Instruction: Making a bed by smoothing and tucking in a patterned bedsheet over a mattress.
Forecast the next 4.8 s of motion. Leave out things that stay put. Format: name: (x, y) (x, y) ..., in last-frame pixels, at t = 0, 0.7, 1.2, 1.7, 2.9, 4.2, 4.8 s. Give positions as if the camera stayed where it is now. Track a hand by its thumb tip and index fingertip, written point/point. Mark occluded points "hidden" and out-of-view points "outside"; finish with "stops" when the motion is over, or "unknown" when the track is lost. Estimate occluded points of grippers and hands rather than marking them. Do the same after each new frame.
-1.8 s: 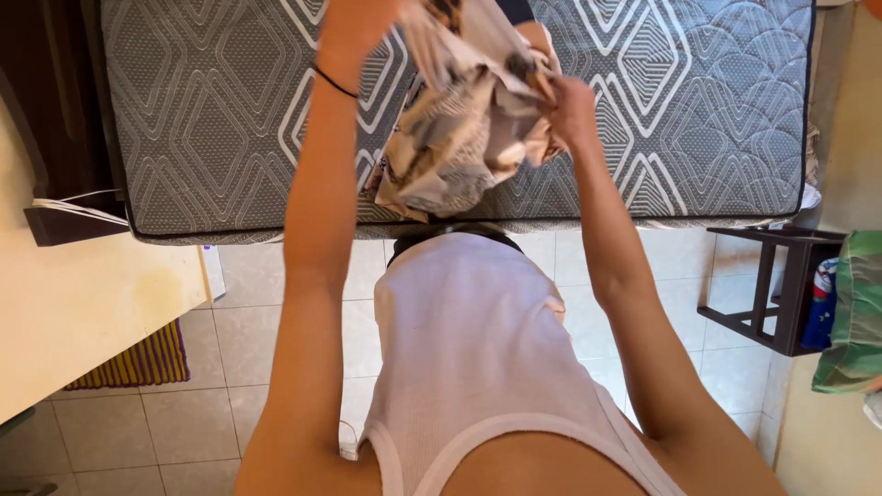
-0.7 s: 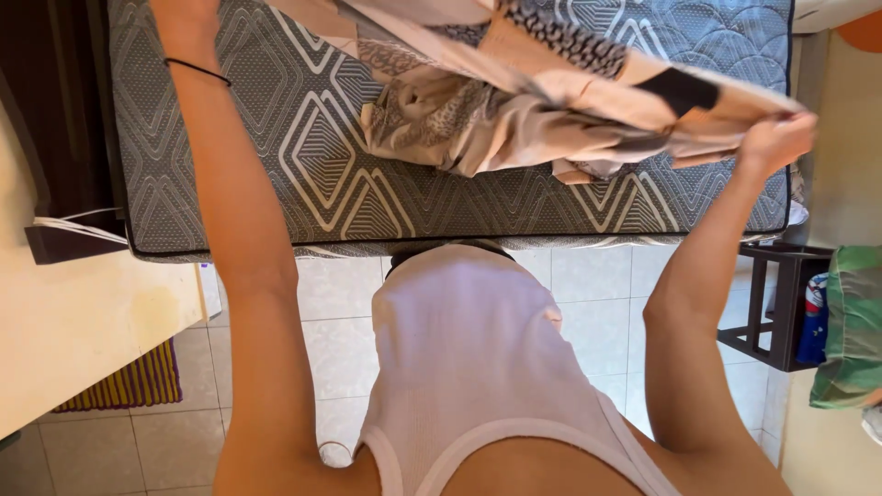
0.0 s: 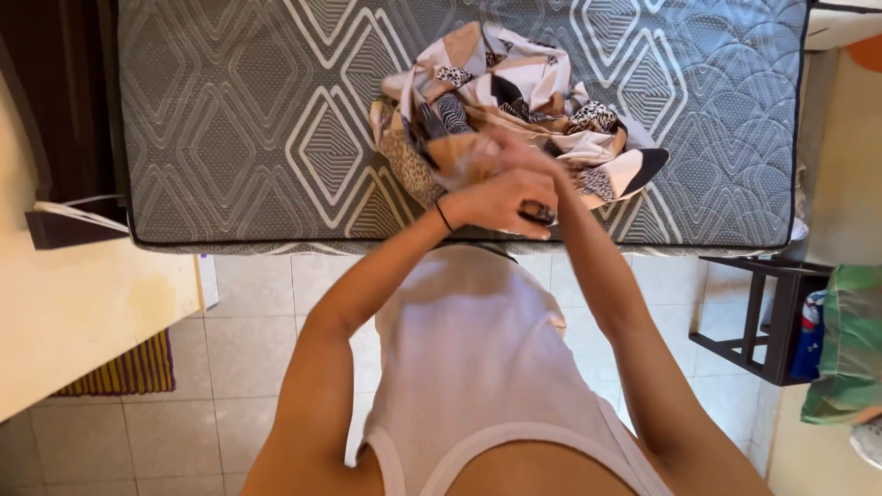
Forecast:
brown, black and white patterned bedsheet: (510, 124) (513, 129) (507, 138) (505, 130) (457, 77) (544, 79) (548, 78)
left hand: (543, 237)/(551, 213) (471, 195)/(464, 183) (482, 242)/(466, 233) (450, 166)/(450, 121) unknown
right hand: (478, 159)/(479, 138) (489, 171)/(485, 179) (522, 139)/(509, 135) (486, 195)/(467, 180) (835, 44)/(852, 24) (459, 123)/(465, 95) (464, 78)/(475, 28)

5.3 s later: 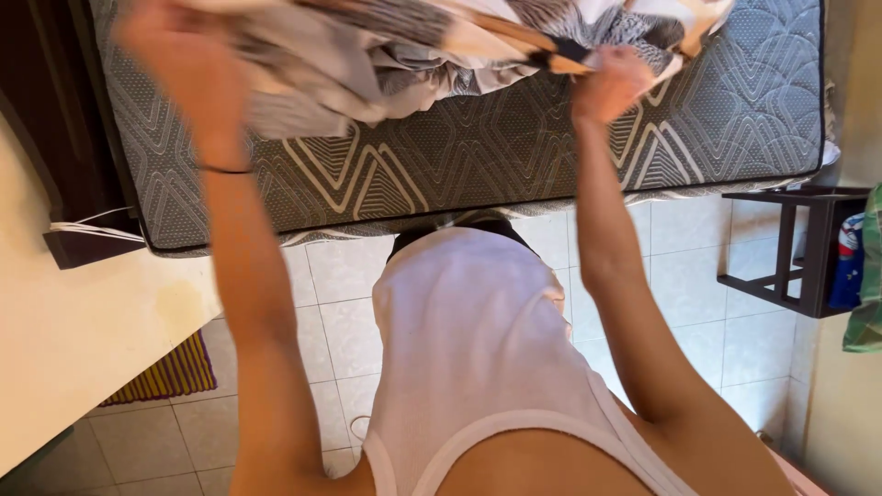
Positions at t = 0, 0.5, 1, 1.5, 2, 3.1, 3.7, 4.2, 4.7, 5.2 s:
brown, black and white patterned bedsheet: (448, 48) (407, 63) (469, 62) (451, 73) (437, 80) (471, 78) (457, 103) (521, 42) (521, 53) (465, 71)
left hand: (213, 6)/(206, 2) (26, 14)/(45, 28) (469, 121)/(456, 57) (409, 182)/(399, 189) (409, 214)/(398, 205) (288, 153)/(273, 129) (14, 215)/(13, 199) (422, 145)/(406, 82) (420, 58)/(435, 29) outside/(178, 3)
right hand: (600, 64)/(605, 56) (729, 32)/(720, 33) (510, 65)/(498, 38) (480, 139)/(446, 76) (424, 167)/(370, 131) (403, 203)/(383, 153) (481, 181)/(473, 142) (506, 70)/(508, 35) (472, 145)/(480, 98) (454, 171)/(434, 137)

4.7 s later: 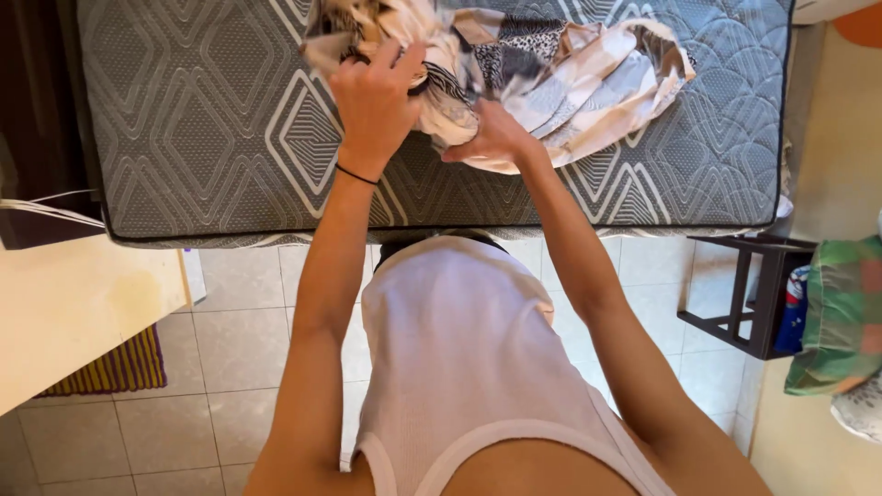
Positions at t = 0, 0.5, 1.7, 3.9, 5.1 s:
brown, black and white patterned bedsheet: (503, 80) (447, 90) (707, 3) hidden (514, 111)
left hand: (404, 74)/(420, 48) outside outside (219, 78)/(181, 28) (394, 234)/(392, 229)
right hand: (450, 162)/(462, 116) (430, 185)/(414, 149) outside unknown

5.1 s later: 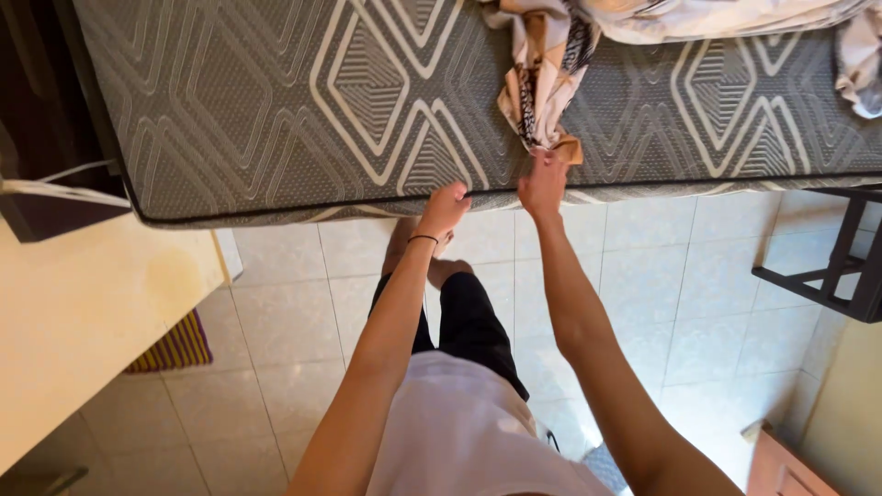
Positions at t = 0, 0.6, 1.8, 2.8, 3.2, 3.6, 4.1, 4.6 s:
brown, black and white patterned bedsheet: (634, 28) (598, 50) (384, 124) (416, 138) (417, 119) (421, 0) stops
left hand: (471, 199)/(465, 191) (438, 194)/(443, 188) outside (196, 252)/(198, 252) (242, 234)/(237, 235) (383, 197)/(382, 199) (623, 215)/(614, 217) (795, 170)/(786, 169)
right hand: (526, 174)/(529, 155) (460, 250)/(454, 242) (416, 178)/(399, 164) (474, 258)/(475, 252) (456, 267)/(454, 261) (523, 264)/(516, 263) (705, 264)/(694, 261) outside

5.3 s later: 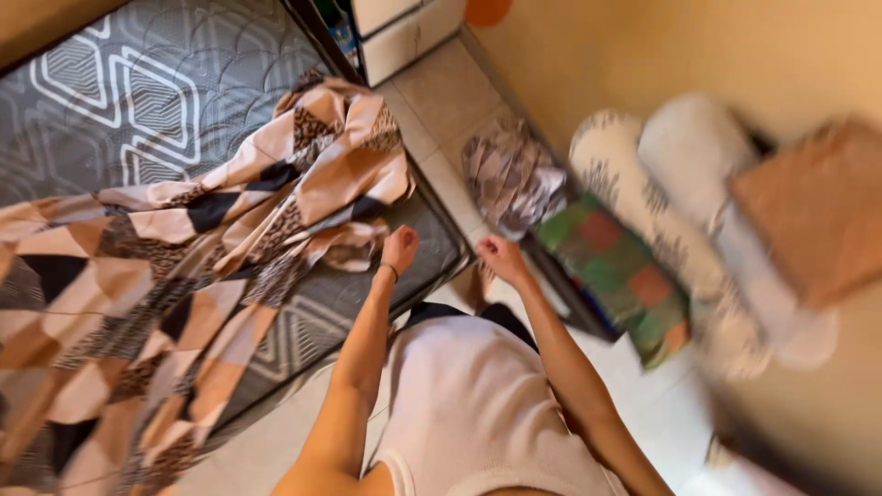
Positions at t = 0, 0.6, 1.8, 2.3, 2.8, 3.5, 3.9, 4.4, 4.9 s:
brown, black and white patterned bedsheet: (193, 262) (193, 262) (294, 202) (300, 184) (282, 158) (261, 137) (274, 143) (269, 131) (275, 143)
left hand: (417, 238)/(414, 236) (435, 176)/(428, 175) (381, 204)/(388, 231) (443, 222)/(455, 223) (439, 195)/(452, 211) outside (327, 11)/(328, 7) (343, 85)/(353, 84) (330, 87)/(329, 85)
right hand: (479, 248)/(480, 247) (475, 148)/(473, 148) (336, 84)/(313, 70) (309, 25)/(305, 36) outside outside/(269, 31) (288, 50)/(306, 69) outside (272, 16)/(289, 48)

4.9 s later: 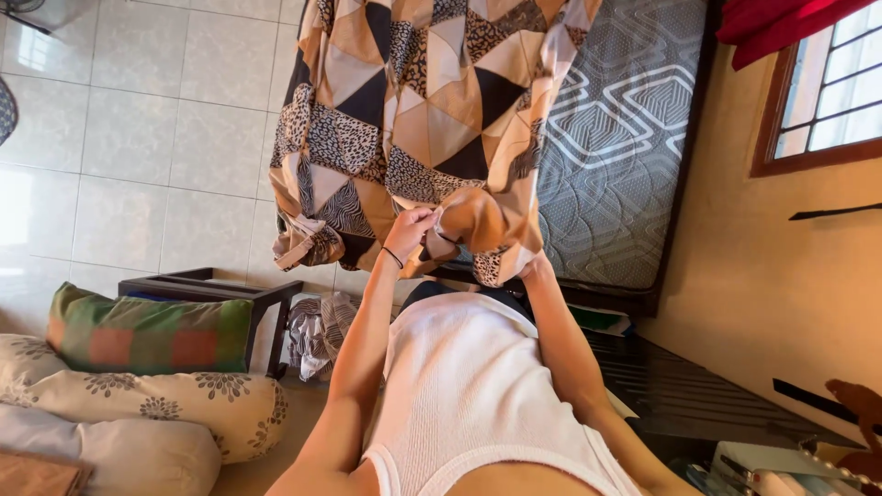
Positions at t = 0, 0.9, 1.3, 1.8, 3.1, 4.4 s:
brown, black and white patterned bedsheet: (420, 131) (434, 131) (422, 120) (415, 127) (382, 140) (427, 107)
left hand: (437, 215)/(444, 219) (398, 192)/(404, 199) (373, 187)/(380, 193) (382, 202)/(380, 201) (418, 123)/(415, 133) (542, 264)/(537, 262)
right hand: (505, 214)/(482, 208) (553, 235)/(529, 232) (549, 236)/(537, 232) (498, 235)/(495, 212) (488, 240)/(480, 239) (602, 282)/(605, 276)

